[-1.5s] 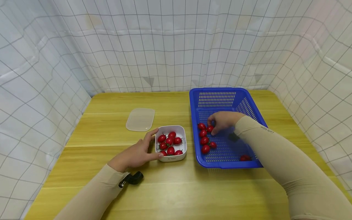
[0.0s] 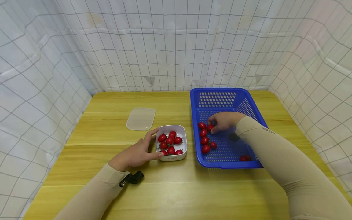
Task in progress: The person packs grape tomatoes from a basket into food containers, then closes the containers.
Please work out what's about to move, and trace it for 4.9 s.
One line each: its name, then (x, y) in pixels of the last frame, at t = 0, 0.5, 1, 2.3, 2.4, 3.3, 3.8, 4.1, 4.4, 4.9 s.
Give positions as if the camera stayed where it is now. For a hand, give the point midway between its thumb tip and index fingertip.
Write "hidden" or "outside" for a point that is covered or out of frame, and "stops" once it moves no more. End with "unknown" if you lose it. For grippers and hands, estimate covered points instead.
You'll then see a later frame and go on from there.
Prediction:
red grape tomato: (211, 128) (211, 127) (211, 128) (211, 126) (211, 126) (209, 120) (208, 119) (208, 118) stops
right hand: (206, 131) (206, 131) (206, 131) (206, 129) (206, 129) (204, 124) (203, 123) (202, 122) stops

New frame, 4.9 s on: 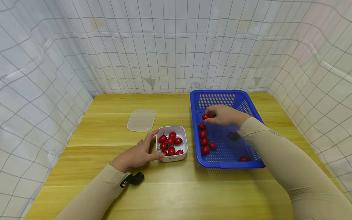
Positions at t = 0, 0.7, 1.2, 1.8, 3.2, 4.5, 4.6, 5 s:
red grape tomato: (206, 117) (203, 114) (198, 116) (191, 118) (179, 125) (167, 124) stops
right hand: (200, 121) (197, 119) (192, 120) (185, 121) (172, 128) (160, 128) stops

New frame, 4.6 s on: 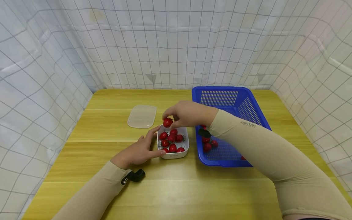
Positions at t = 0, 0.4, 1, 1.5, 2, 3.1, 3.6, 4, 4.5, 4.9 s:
red grape tomato: (168, 122) (167, 124) (166, 126) (166, 144) stops
red grape tomato: (204, 124) (204, 124) (204, 124) (204, 124) (204, 125) (196, 109) (181, 117) (174, 121) (172, 122) (180, 142)
right hand: (161, 126) (161, 127) (160, 127) (192, 108) (199, 124) (190, 112) (174, 119) (168, 123) (165, 124) (163, 125)

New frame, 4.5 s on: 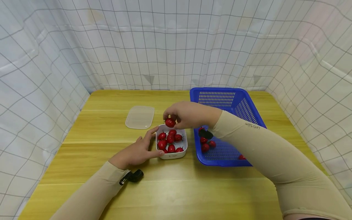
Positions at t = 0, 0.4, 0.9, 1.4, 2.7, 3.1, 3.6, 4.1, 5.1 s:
red grape tomato: (170, 122) (178, 142) stops
red grape tomato: (202, 131) (202, 131) (202, 131) (203, 132) (202, 130) (203, 130) (202, 129) (202, 126) (201, 118)
right hand: (164, 125) (161, 126) (193, 115) (198, 133) (196, 131) (197, 131) (196, 131) (196, 128) (195, 121)

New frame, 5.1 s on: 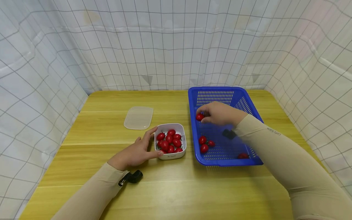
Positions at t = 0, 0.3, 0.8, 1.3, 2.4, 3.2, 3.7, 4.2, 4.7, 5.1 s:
red grape tomato: (200, 117) (197, 113) (184, 116) (181, 120) (177, 122) (162, 136) stops
small red grape tomato: (211, 144) (211, 144) (211, 144) (211, 144) (211, 144) (211, 144) (211, 144) (212, 141) (213, 138) (204, 125)
right hand: (193, 120) (190, 116) (178, 119) (175, 123) (171, 125) (172, 115) (206, 140) (207, 143) (209, 140) (198, 128)

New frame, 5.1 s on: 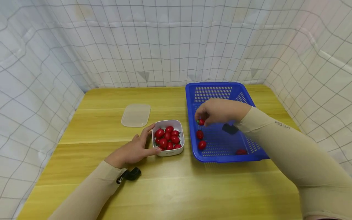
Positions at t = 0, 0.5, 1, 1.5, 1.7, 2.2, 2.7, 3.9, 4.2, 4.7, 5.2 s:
small red grape tomato: (201, 122) (168, 127) (176, 133) stops
red grape tomato: (200, 134) (200, 134) (200, 134) (200, 134) (200, 134) (200, 134) (201, 136) (199, 128) (198, 119) (198, 122) (197, 113)
right hand: (195, 125) (161, 129) (182, 126) (197, 127) (195, 129) (195, 132) (196, 136) (197, 125) (198, 119) (192, 124) (190, 117)

